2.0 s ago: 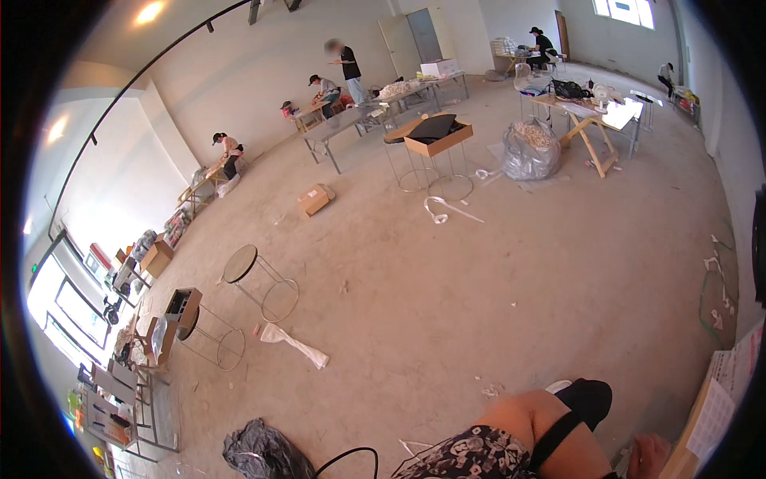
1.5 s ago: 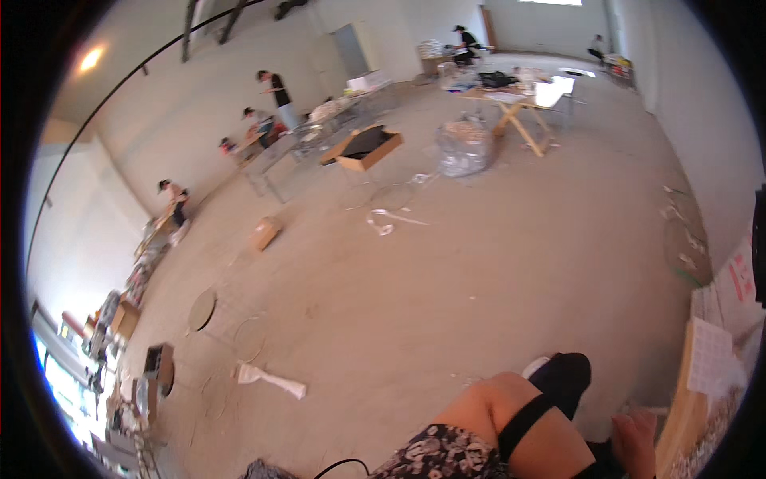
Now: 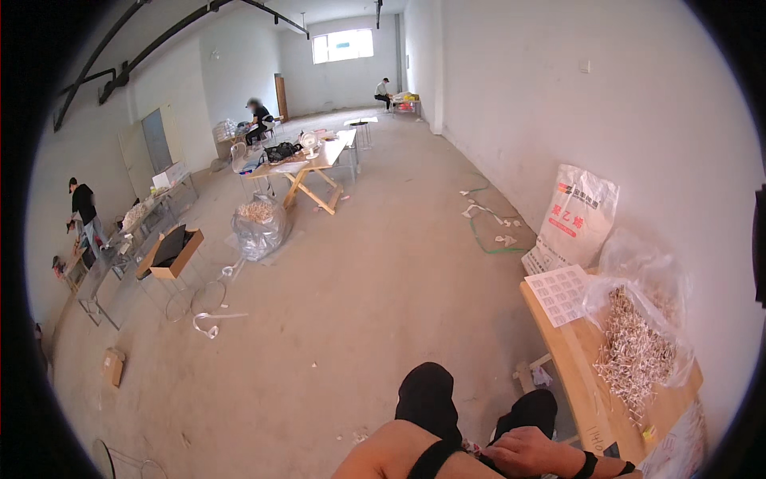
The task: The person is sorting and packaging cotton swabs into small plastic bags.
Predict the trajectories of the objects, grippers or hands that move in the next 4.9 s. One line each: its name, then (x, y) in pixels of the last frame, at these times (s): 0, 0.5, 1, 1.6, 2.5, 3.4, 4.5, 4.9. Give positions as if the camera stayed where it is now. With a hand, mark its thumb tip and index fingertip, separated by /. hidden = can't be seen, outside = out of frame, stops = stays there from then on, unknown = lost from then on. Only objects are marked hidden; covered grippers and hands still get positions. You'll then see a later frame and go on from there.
right hand: (493, 461)/(483, 454) (535, 476)/(536, 472) (539, 446)/(540, 446) (573, 444)/(577, 444) unknown

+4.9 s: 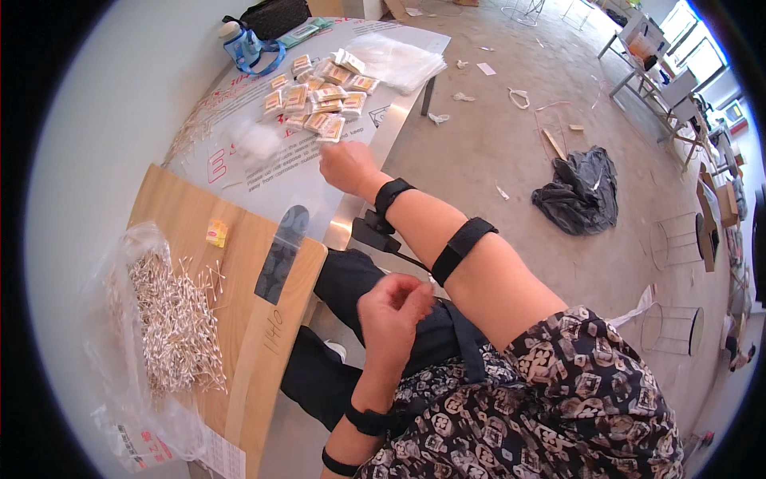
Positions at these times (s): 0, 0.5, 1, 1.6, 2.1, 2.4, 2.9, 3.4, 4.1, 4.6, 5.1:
left hand: (430, 287)/(427, 278) (456, 270)/(446, 270) (443, 280)/(443, 283) (430, 299)/(430, 281) (396, 287)/(401, 266) (434, 361)/(435, 325) (451, 316)/(441, 284) (177, 272)/(178, 273) (191, 292)/(190, 296) (184, 315)/(186, 315) (242, 362)/(225, 358)
right hand: (328, 159)/(333, 162) (342, 203)/(346, 204) (336, 195)/(339, 197) (169, 152)/(173, 162) outside (189, 197)/(186, 200) (336, 124)/(337, 128) (283, 322)/(279, 323) (335, 427)/(323, 418) (362, 435)/(343, 435) (326, 341)/(324, 341)

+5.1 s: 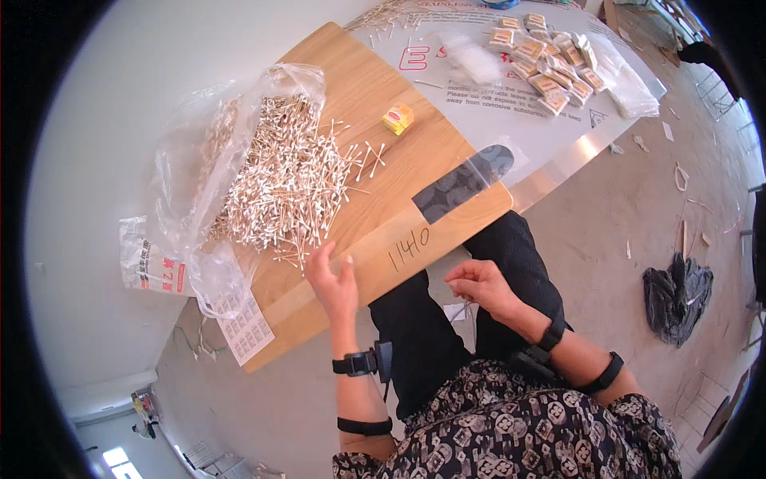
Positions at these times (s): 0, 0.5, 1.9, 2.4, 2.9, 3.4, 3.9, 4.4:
small bunch of cotton swabs: hidden hidden hidden hidden (375, 225) (373, 210) (391, 207) (380, 214)
left hand: (345, 255)/(328, 241) (326, 221)/(310, 210) (448, 247)/(432, 207) (395, 228)/(366, 204) (358, 247)/(333, 225) (371, 230)/(363, 226) (380, 203)/(372, 202) (355, 222)/(352, 222)
right hand: (450, 286)/(447, 284) (433, 249)/(435, 248) (494, 193)/(480, 157) (468, 210)/(461, 190) (412, 212)/(395, 193) (406, 237)/(403, 229) (420, 227)/(412, 209) (422, 227)/(418, 221)

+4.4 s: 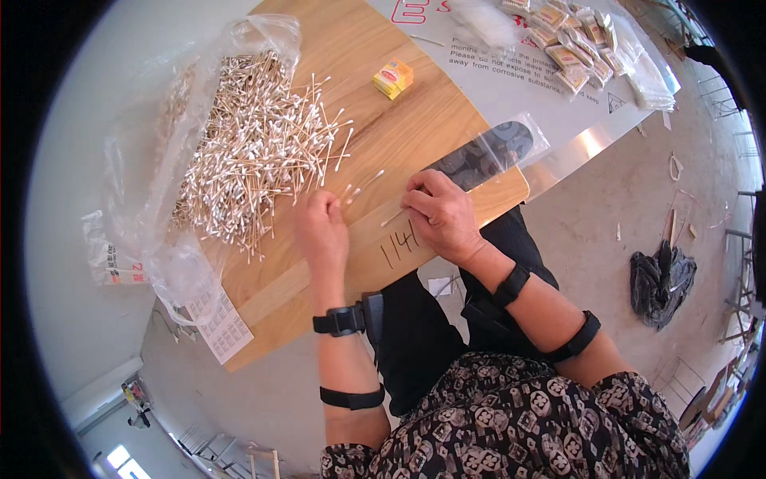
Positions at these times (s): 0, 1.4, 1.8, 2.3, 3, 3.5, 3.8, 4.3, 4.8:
left hand: (337, 202)/(333, 201) (363, 217)/(360, 209) (354, 215)/(350, 212) (344, 171)/(336, 170) (351, 190)/(346, 190) (331, 211)/(321, 196) (332, 206)/(332, 183) (326, 198)/(314, 193) (343, 192)/(344, 180)
right hand: (420, 210)/(415, 204) (411, 171)/(418, 168) (410, 163)/(415, 158) (413, 226)/(415, 221) (414, 227)/(417, 224) (420, 198)/(417, 168) (401, 172)/(395, 149) (403, 190)/(399, 171) (423, 192)/(415, 173)

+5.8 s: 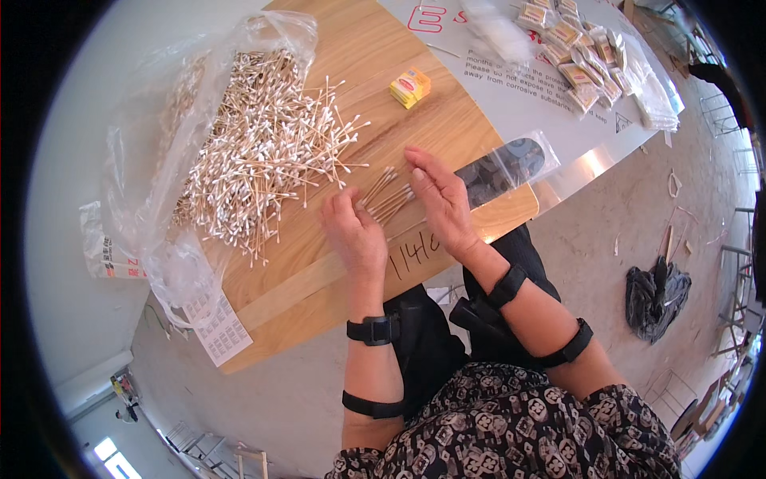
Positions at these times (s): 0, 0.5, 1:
small bunch of cotton swabs: (385, 199) (408, 206) hidden
left hand: (355, 208)/(354, 189) (414, 237)/(392, 199) (419, 238)/(388, 192)
right hand: (416, 173)/(410, 158) (441, 166)/(426, 158) (411, 184)/(400, 168)

